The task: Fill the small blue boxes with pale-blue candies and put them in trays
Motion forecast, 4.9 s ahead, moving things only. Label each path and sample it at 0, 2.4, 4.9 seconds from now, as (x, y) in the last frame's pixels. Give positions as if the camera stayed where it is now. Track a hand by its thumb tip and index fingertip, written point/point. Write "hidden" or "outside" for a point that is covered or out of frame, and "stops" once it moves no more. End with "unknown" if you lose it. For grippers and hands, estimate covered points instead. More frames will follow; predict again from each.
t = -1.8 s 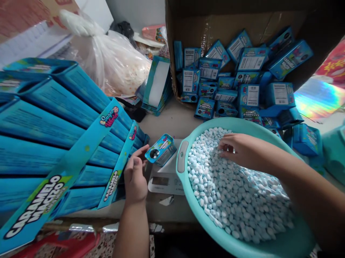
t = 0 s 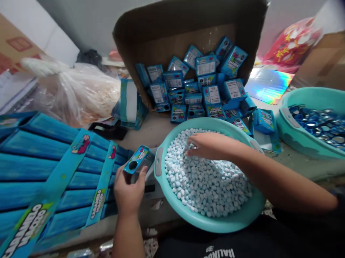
right hand: (187, 154)/(189, 147) (196, 155)/(191, 158) (306, 112)/(310, 106)

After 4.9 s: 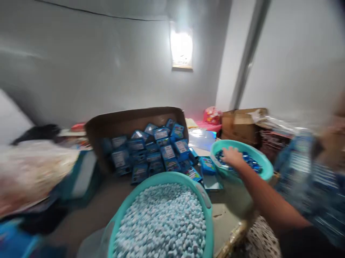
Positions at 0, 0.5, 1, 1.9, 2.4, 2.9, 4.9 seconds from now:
handful of blue round caps: hidden hidden (165, 223) (140, 245) (141, 249) outside (150, 236)

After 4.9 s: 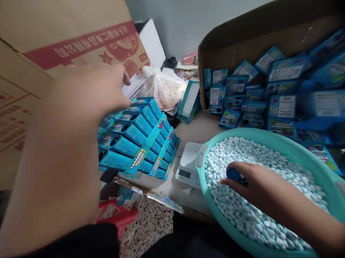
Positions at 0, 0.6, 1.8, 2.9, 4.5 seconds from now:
handful of blue round caps: (234, 175) (226, 185) (230, 182) (230, 178) (252, 198)
right hand: (222, 179)/(227, 176) (218, 193)/(221, 183) (224, 185)/(227, 185) (222, 179)/(225, 178) (230, 202)/(228, 185)

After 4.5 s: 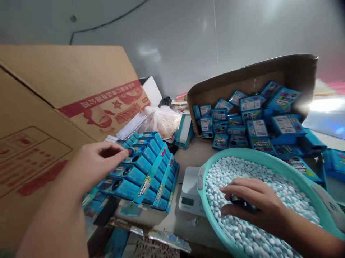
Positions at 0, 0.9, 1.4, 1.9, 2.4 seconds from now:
handful of blue round caps: (240, 202) (242, 202) (239, 177) (237, 177) (247, 174)
right hand: (225, 209)/(222, 195) (224, 206)/(224, 200) (222, 174)/(231, 181) (226, 157)/(233, 173) (230, 169)/(240, 184)

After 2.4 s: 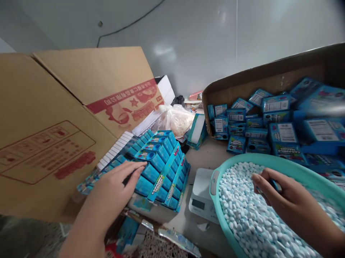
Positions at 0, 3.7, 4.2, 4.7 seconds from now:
small blue candy box: (142, 186) hidden (140, 180) (116, 170)
blue tray of candy boxes: (155, 163) hidden (150, 164) (123, 156)

